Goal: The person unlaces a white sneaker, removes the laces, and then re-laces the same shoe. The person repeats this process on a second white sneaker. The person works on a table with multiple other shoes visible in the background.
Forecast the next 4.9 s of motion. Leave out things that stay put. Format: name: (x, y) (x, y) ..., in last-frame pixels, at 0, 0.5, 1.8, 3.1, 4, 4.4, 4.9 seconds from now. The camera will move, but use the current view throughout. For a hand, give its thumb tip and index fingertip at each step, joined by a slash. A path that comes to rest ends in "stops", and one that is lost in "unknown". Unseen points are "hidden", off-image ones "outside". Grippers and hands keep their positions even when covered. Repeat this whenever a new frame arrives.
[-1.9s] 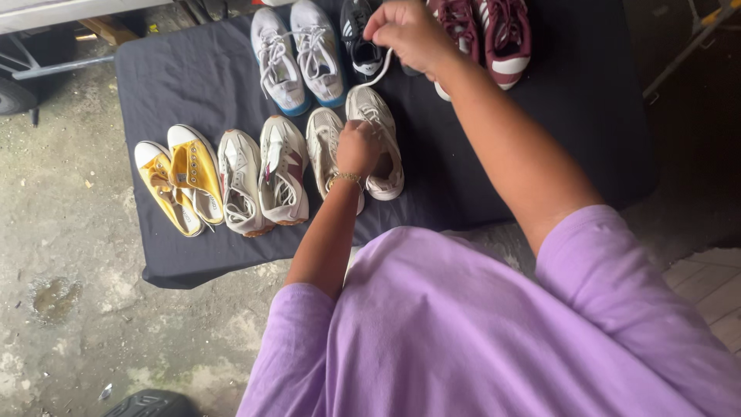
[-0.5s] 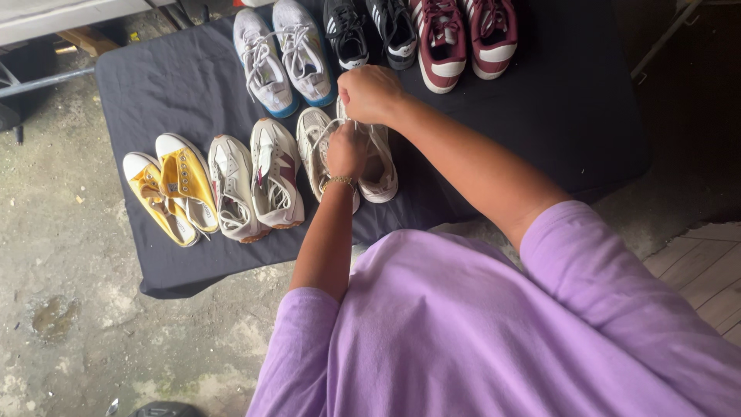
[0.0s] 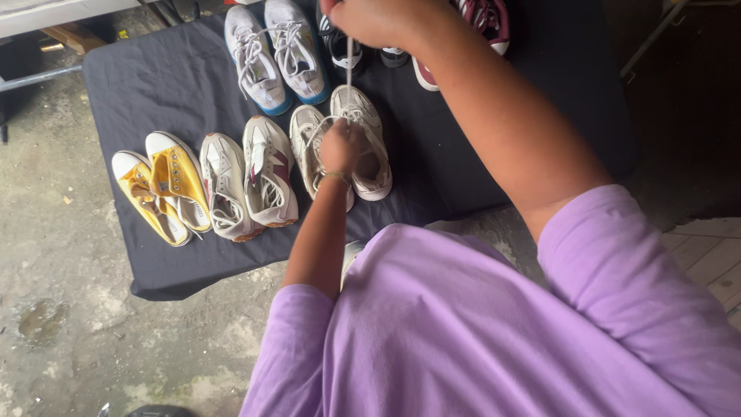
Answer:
white shoelace: (350, 83) (341, 114) (360, 128) (365, 74) (366, 99) (364, 110) (355, 105)
left hand: (354, 126)/(349, 131) (304, 70)/(321, 75) (361, 130)/(362, 123) (360, 133)/(357, 139) (366, 137)/(364, 133) (359, 113)/(353, 118) (311, 17)/(312, 24)
right hand: (328, 15)/(328, 19) (366, 134)/(370, 125) (370, 124)/(375, 123) (385, 9)/outside (384, 155)/(375, 111) stops

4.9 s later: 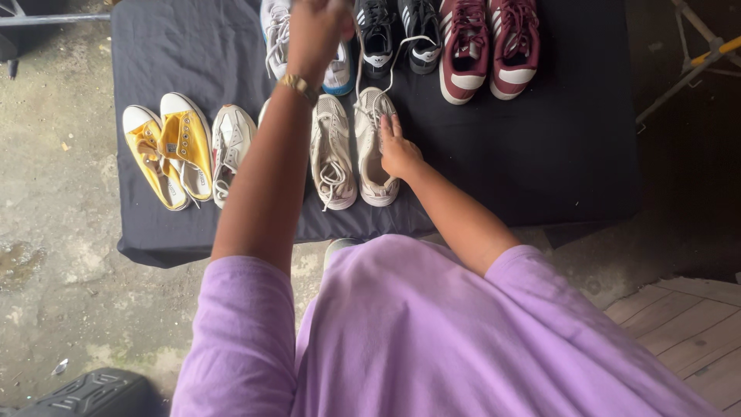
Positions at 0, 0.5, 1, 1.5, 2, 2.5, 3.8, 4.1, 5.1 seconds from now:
white shoelace: (368, 102) (380, 111) (380, 111) (382, 115) (385, 110) (375, 110) (381, 87) (388, 98) (376, 112)
left hand: (341, 5)/(341, 12) (377, 135)/(372, 122) (346, 132)/(337, 116) (373, 136)/(365, 119) (392, 136)/(383, 126) (383, 123)/(379, 125) (371, 118)/(365, 122) (375, 119)/(370, 123) (352, 12)/(351, 17)
right hand: (390, 153)/(387, 115) (396, 141)/(396, 119) (414, 136)/(407, 122) (391, 119)/(391, 117) (387, 112)/(388, 114) (381, 111)/(378, 113) (399, 99)/(401, 75) (388, 148)/(394, 115) (388, 150)/(398, 124)

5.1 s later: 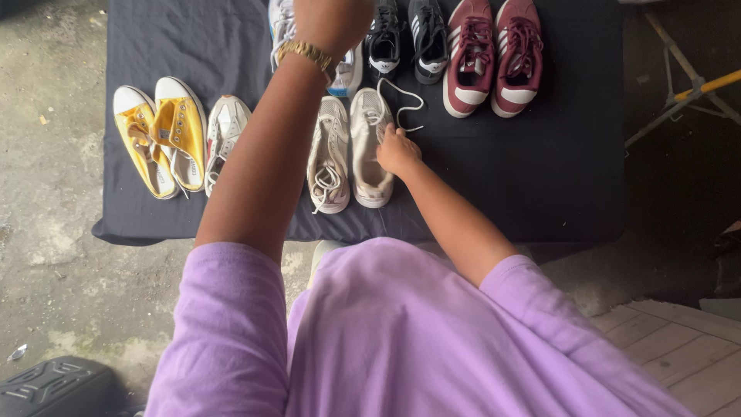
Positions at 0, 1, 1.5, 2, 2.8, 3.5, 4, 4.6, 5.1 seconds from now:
off-white mesh sneaker: (370, 148) (384, 143) (385, 145) (392, 152) (382, 153) (380, 160) (378, 158) (375, 156) (379, 161)
white shoelace: (375, 109) (380, 111) (383, 115) (384, 109) (389, 100) (389, 112) (382, 102) (387, 96) (385, 111)
left hand: (360, 5)/(359, 10) (366, 87)/(375, 86) (382, 124)/(380, 124) (381, 139)/(387, 123) (381, 125)/(377, 129) (395, 87)/(376, 80) (377, 13)/(374, 20) (377, 122)/(372, 98) (386, 146)/(377, 111)
right hand: (381, 148)/(393, 123) (391, 113)/(390, 112) (391, 123)/(394, 120) (389, 96)/(393, 95) (401, 83)/(410, 63) (389, 151)/(396, 125) (384, 149)/(392, 122) (385, 123)/(382, 124) (381, 106)/(387, 124)

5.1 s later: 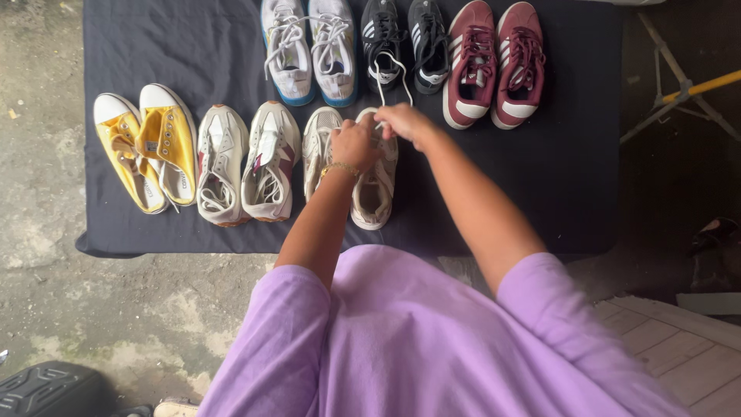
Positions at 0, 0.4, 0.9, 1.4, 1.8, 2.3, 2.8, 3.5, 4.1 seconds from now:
white shoelace: (380, 118) (389, 98) (388, 96) (383, 99) (381, 105) (388, 116) (394, 121) (376, 123) (372, 120)
left hand: (381, 154)/(372, 118) (380, 151)/(373, 117) (379, 148)/(371, 113) (368, 127)/(371, 128) (367, 134)/(366, 131) (391, 78)/(382, 88) (424, 63)/(424, 63) (354, 90)/(354, 95) (367, 145)/(376, 130)
right hand: (376, 113)/(382, 131) (403, 48)/(422, 60) (404, 46)/(423, 52) (397, 112)/(414, 75) (381, 158)/(395, 130) (374, 154)/(396, 135) (370, 153)/(396, 133) (377, 144)/(394, 126) (374, 137)/(379, 130)

